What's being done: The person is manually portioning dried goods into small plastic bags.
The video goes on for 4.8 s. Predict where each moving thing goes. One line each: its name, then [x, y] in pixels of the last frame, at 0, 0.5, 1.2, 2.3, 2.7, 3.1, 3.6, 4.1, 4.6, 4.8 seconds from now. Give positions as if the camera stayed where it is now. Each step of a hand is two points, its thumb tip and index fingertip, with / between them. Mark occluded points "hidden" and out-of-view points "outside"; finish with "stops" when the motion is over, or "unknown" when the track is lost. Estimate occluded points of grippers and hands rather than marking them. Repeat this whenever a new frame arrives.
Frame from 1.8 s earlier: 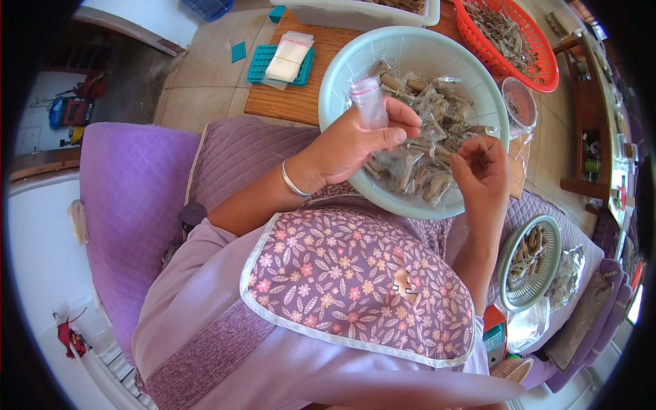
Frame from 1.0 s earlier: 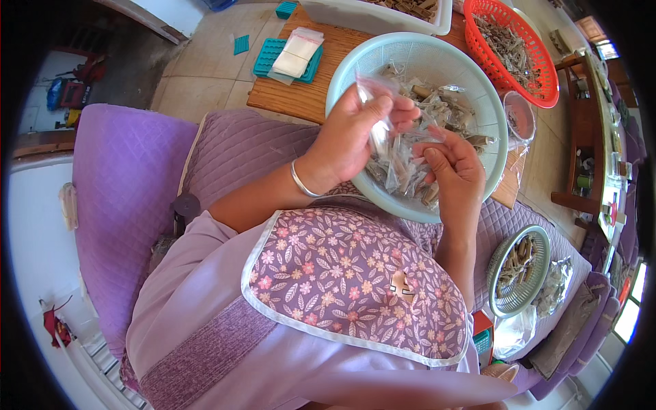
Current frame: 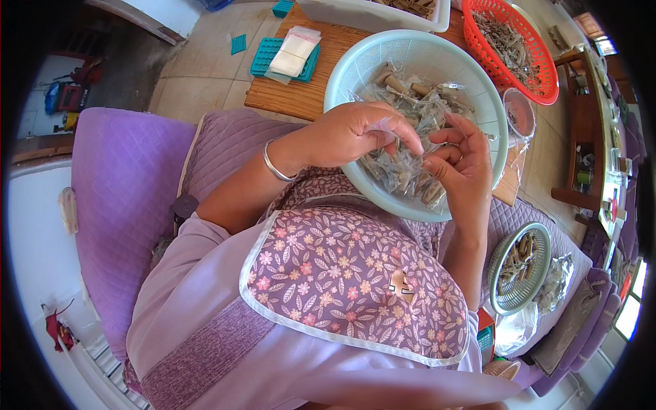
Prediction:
bunch of small clear plastic bags: [383, 131] [392, 142] [343, 93] [385, 81] [394, 100] [405, 113] [415, 131] [414, 121] [406, 110] [409, 111]
small clear plastic bag: [412, 156] [412, 151] [386, 90] [424, 69] [421, 69] [422, 96] [419, 141] [426, 133] [425, 125] [432, 129]
tan dried stalk piece: hidden hidden hidden [426, 113] [427, 126] [456, 120] [429, 121] [434, 125] [432, 131] [432, 133]
left hand: [396, 145]/[415, 148] [403, 158]/[401, 144] [366, 105]/[369, 105] [420, 91]/[413, 79] [420, 118]/[405, 85] [413, 124]/[409, 109] [407, 132]/[411, 115] [412, 143]/[419, 110] [416, 138]/[412, 107] [418, 142]/[412, 111]
right hand: [427, 159]/[447, 118] [413, 167]/[426, 157] [412, 100]/[412, 84] [446, 155]/[451, 142] [440, 136]/[442, 122] [461, 136]/[474, 121] [445, 140]/[444, 127] [437, 134]/[442, 116] [426, 131]/[434, 112] [451, 120]/[458, 113]

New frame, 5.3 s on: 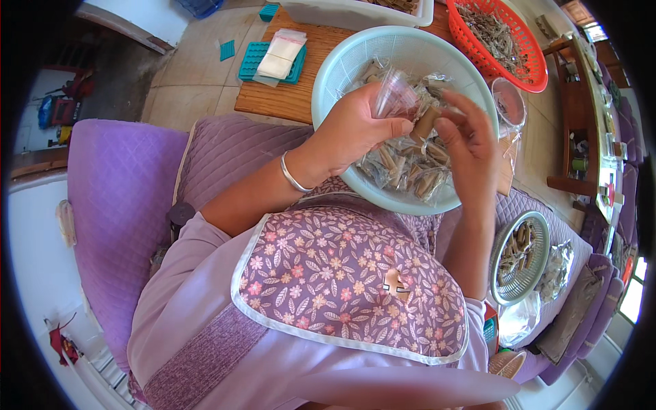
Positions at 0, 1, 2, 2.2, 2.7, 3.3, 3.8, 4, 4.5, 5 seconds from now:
bunch of small clear plastic bags: [393, 98] [395, 99] [394, 116] [388, 112] [385, 115] [379, 108] [368, 103] [366, 103] [371, 107] [362, 123]
small clear plastic bag: [424, 121] [412, 139] [407, 147] [409, 150] [411, 143] [408, 139] [401, 136] [400, 135] [402, 141] [397, 159]
tan dried stalk piece: [424, 124] [412, 142] [404, 150] [406, 153] [409, 148] [406, 142] [402, 133] [400, 132] [401, 142] [400, 160]
left hand: [412, 125]/[411, 104] [415, 130]/[415, 100] [397, 137]/[408, 84] [403, 138]/[404, 93] [404, 135]/[403, 100] [397, 126]/[395, 107] [391, 116]/[387, 99] [389, 115]/[385, 99] [392, 125]/[392, 110] [384, 139]/[388, 137]
right hand: [444, 123]/[452, 96] [443, 130]/[428, 124] [441, 116]/[445, 112] [494, 124]/[498, 123] [432, 138]/[435, 134] [427, 140]/[432, 134] [412, 141]/[416, 137] [415, 137]/[420, 134] [419, 134]/[426, 131] [425, 148]/[432, 130]

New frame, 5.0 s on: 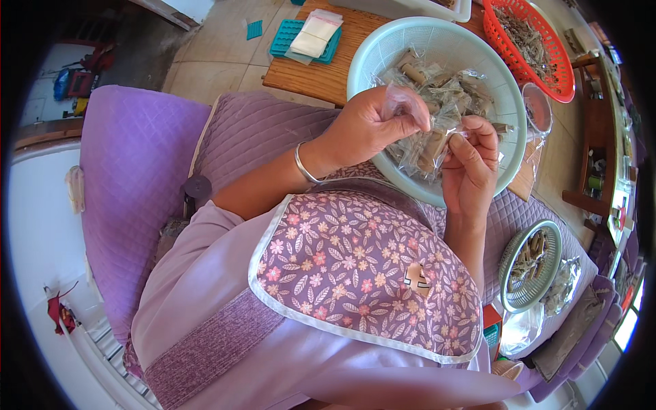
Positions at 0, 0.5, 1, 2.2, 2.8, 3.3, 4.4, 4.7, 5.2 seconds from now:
bunch of small clear plastic bags: [400, 106] [397, 125] [398, 121] [389, 84] [390, 102] [400, 132] [421, 86] [426, 98] [430, 89]
tan dried stalk piece: [434, 148] [443, 162] [446, 153] hidden hidden hidden hidden hidden hidden
small clear plastic bag: hidden hidden hidden [430, 120] [441, 126] [424, 134] [440, 78] [451, 94] [451, 76]
tan dried stalk piece: hidden hidden hidden hidden hidden hidden [474, 62] [483, 84] [487, 111]
left hand: [420, 124]/[425, 123] [421, 138]/[419, 136] [413, 123]/[417, 115] [399, 79]/[412, 70] [421, 119]/[433, 99] [417, 144]/[425, 140] [433, 89]/[443, 90] [451, 107]/[459, 105] [433, 97]/[437, 78]
right hand: [459, 139]/[467, 122] [462, 139]/[467, 133] [465, 130]/[475, 130] [440, 129]/[451, 116] [441, 141]/[462, 114] [435, 150]/[451, 107] [486, 76]/[484, 68] [486, 99]/[489, 89] [483, 132]/[499, 120]

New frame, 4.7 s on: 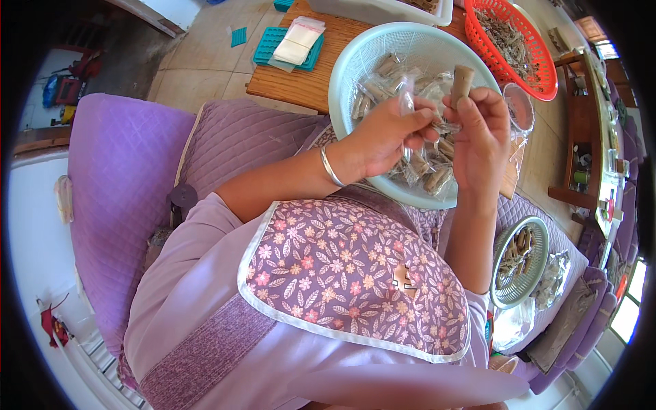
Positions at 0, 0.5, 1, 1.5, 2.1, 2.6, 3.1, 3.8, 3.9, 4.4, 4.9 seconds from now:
bunch of small clear plastic bags: [406, 102] [409, 93] [418, 126] [424, 124] [421, 103] [425, 105] [416, 97] [410, 101] [412, 102] [403, 90] [421, 102]
small clear plastic bag: [430, 97] [430, 80] [429, 126] [430, 133] [431, 132] [432, 135] [424, 131] [431, 137] [435, 140] [432, 143] [426, 147]
tan dried stalk piece: [461, 86] [466, 112] [444, 101] [436, 108] [432, 126] [429, 139] [420, 138] [419, 149] [421, 152] [430, 144] [423, 151]
left hand: [430, 110]/[438, 108] [413, 101]/[416, 83] [409, 116]/[416, 109] [415, 119]/[431, 98] [423, 128]/[431, 92] [428, 135]/[438, 97] [427, 129]/[432, 71] [428, 140]/[426, 85] [429, 141]/[427, 88] [424, 115]/[419, 80] [421, 119]/[421, 85]
right hand: [464, 101]/[468, 91] [463, 133]/[478, 121] [456, 122]/[462, 108] [447, 126]/[449, 110] [441, 121]/[444, 111] [445, 116]/[457, 110] [453, 107]/[457, 95] [470, 139]/[471, 132] [457, 144]/[458, 136] [447, 144]/[453, 141] [438, 150]/[445, 149]

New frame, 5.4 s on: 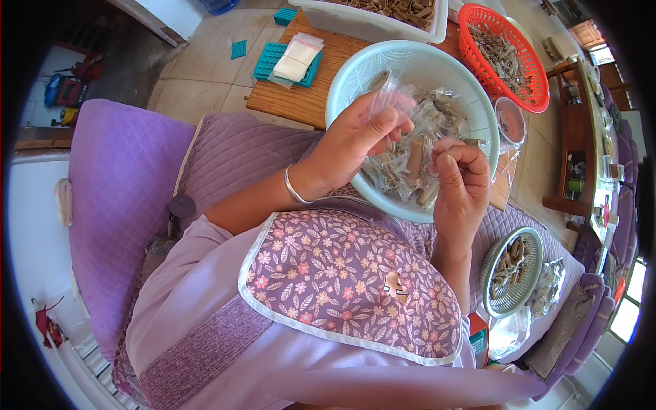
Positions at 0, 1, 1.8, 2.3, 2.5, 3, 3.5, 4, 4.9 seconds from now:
bunch of small clear plastic bags: [390, 100] [388, 165] [343, 95] [345, 111] [345, 102] [407, 121] [372, 114] [397, 137] [400, 148]
small clear plastic bag: hidden hidden hidden hidden hidden [421, 139] [424, 146] [428, 160] [424, 161]
left hand: [402, 124]/[407, 107] [398, 160]/[407, 158] [359, 99]/[362, 95] [357, 107]/[361, 99] [360, 103]/[362, 92] [413, 127]/[429, 126] [378, 94]/[394, 90] [418, 148]/[428, 140] [412, 167]/[412, 156]
right hand: [444, 158]/[446, 155] [449, 161]/[451, 155] [461, 147]/[467, 128] [390, 148]/[396, 116] [382, 156]/[382, 125] [409, 154]/[417, 150] [429, 165]/[438, 148] [429, 172]/[448, 147] [424, 176]/[443, 151]

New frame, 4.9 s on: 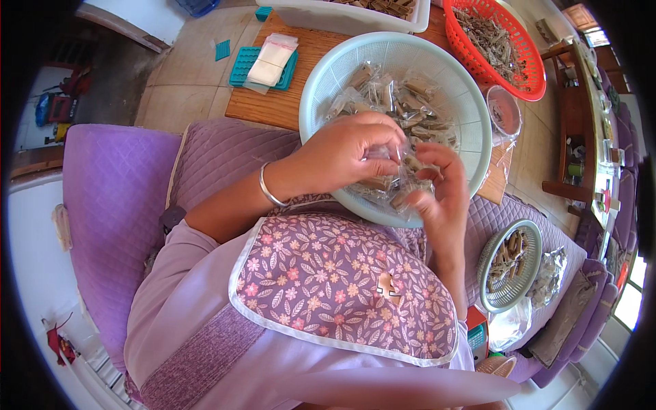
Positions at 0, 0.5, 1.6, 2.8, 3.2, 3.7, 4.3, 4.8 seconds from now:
bunch of small clear plastic bags: [380, 154] [362, 141] [320, 116] [376, 107] [373, 113] [352, 103] [356, 97] hidden
small clear plastic bag: [406, 167] [400, 147] [366, 101] [421, 106] [399, 94] [393, 91] [375, 86] [396, 126]
tan dried stalk piece: hidden hidden hidden [477, 112] [437, 139] [416, 118] [449, 134] [418, 113]
left hand: [393, 173]/[394, 162] [383, 155]/[379, 151] [344, 108]/[345, 106] [404, 119]/[400, 112] [391, 117]/[380, 104] [384, 116]/[370, 99] [381, 106]/[376, 96] [388, 130]/[387, 115]
right hand: [406, 183]/[428, 155] [455, 109]/[456, 101] [423, 104]/[426, 93] [469, 123]/[475, 114] [423, 145]/[448, 137] [415, 133]/[425, 123] [439, 147]/[459, 136] [430, 130]/[433, 111]

